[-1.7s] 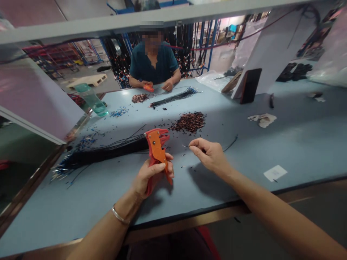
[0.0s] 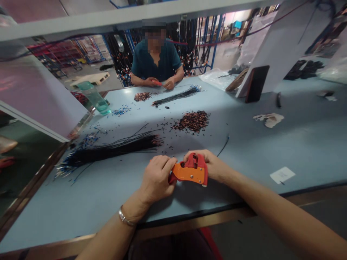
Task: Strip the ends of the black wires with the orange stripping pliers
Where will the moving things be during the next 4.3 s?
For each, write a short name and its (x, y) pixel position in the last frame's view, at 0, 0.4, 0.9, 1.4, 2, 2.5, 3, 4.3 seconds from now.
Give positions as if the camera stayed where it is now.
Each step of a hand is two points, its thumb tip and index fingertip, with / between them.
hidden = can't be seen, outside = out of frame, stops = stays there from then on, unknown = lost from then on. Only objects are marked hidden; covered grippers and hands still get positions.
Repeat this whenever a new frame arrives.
orange and red stripping pliers: (182, 173) (182, 173) (181, 172) (171, 159) (167, 156) (173, 163) (173, 163) (164, 155)
single black wire: (214, 158) (214, 158) (213, 158) (209, 156) (211, 153) (212, 154) (213, 153) (199, 175)
left hand: (172, 175)/(178, 163) (172, 174)/(177, 166) (173, 174)/(176, 172) (174, 168)/(169, 173) (170, 167)/(177, 167) (174, 179)/(183, 179) (174, 180)/(183, 179) (180, 171)/(176, 162)
right hand: (189, 170)/(187, 168) (189, 171)/(188, 169) (185, 173)/(190, 168) (188, 161)/(188, 164) (192, 152)/(192, 156) (193, 151)/(194, 154) (195, 150)/(195, 154) (185, 170)/(186, 177)

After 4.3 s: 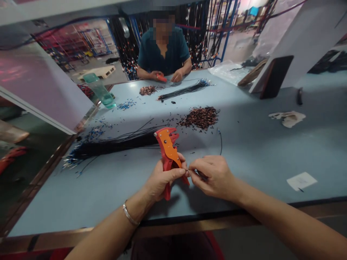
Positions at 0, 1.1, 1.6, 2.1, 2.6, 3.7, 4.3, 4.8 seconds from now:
orange and red stripping pliers: (170, 152) (164, 148) (155, 141) (155, 141) (156, 144) (159, 143) stops
single black wire: (208, 176) (209, 156) (228, 135) (321, 185) (277, 192) stops
left hand: (187, 171)/(183, 160) (178, 162)/(177, 154) (163, 151)/(166, 146) (165, 150)/(166, 146) (165, 153)/(167, 148) (168, 151)/(169, 147) stops
right hand: (192, 170)/(193, 176) (196, 157)/(195, 160) (223, 135)/(220, 136) outside (268, 184)/(261, 180) (268, 180)/(262, 174) stops

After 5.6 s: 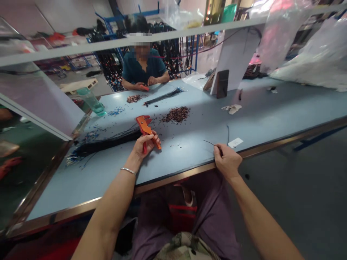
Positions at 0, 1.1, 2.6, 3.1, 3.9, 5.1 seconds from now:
orange and red stripping pliers: (147, 130) (150, 131) (140, 129) (133, 129) (126, 130) (127, 131)
single black wire: (221, 152) (192, 138) (197, 133) (203, 133) (186, 147) (189, 141)
left hand: (153, 136)/(155, 134) (156, 138)/(160, 133) (146, 133)/(149, 129) (138, 131)/(141, 127) (131, 132)/(132, 128) (133, 132)/(134, 129)
right hand: (216, 147)/(214, 146) (183, 140)/(184, 143) (181, 132)/(181, 135) (186, 131)/(187, 134) (165, 142)/(167, 145) (171, 136)/(172, 138)

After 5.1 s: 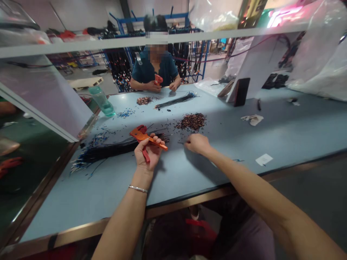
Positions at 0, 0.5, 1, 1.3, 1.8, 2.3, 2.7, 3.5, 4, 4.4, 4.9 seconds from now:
orange and red stripping pliers: (144, 137) (147, 137) (157, 138) (166, 139) (168, 138) (175, 141) (181, 146) (183, 150) (183, 150) stops
single black wire: (209, 152) (221, 144) (227, 141) (227, 140) (224, 137) (215, 135) (214, 135) (214, 140) stops
left hand: (150, 140)/(152, 136) (153, 139)/(155, 135) (163, 142)/(168, 138) (170, 145)/(176, 142) (172, 146)/(177, 143) (178, 151)/(185, 148) (184, 160)/(192, 153) (186, 164)/(195, 156) (186, 165)/(196, 157) (185, 166)/(197, 160) (187, 165)/(195, 162)
right hand: (188, 144)/(188, 146) (197, 137)/(198, 140) (203, 134)/(205, 136) (205, 135)/(207, 137) (205, 135)/(208, 137) (198, 131)/(198, 134) (201, 133)/(200, 136) (199, 137)/(199, 141) (202, 139)/(203, 144) stops

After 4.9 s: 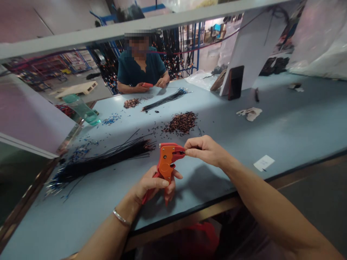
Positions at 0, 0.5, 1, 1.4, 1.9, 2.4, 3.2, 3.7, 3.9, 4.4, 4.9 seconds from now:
left hand: (168, 184)/(180, 178) (168, 183)/(179, 179) (168, 183)/(178, 178) (170, 181)/(178, 179) (170, 182)/(179, 181) (170, 182)/(182, 169) (163, 175)/(173, 160) (168, 176)/(174, 166) (166, 172)/(174, 165) (169, 181)/(175, 166) (171, 181)/(175, 170)

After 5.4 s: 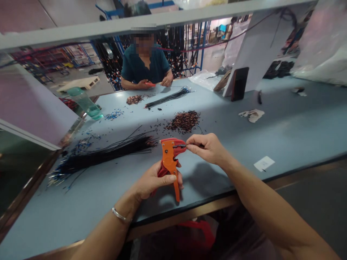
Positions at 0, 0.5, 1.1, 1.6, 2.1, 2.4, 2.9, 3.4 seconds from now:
orange and red stripping pliers: (169, 162) (170, 164) (170, 164) (170, 165) (170, 166) (168, 167) (167, 161) (159, 154)
left hand: (177, 178)/(179, 168) (181, 181)/(181, 175) (185, 182)/(180, 177) (186, 182)/(180, 178) (187, 180)/(179, 180) (188, 182)/(177, 181) (186, 174)/(174, 178) (174, 163)/(171, 159)

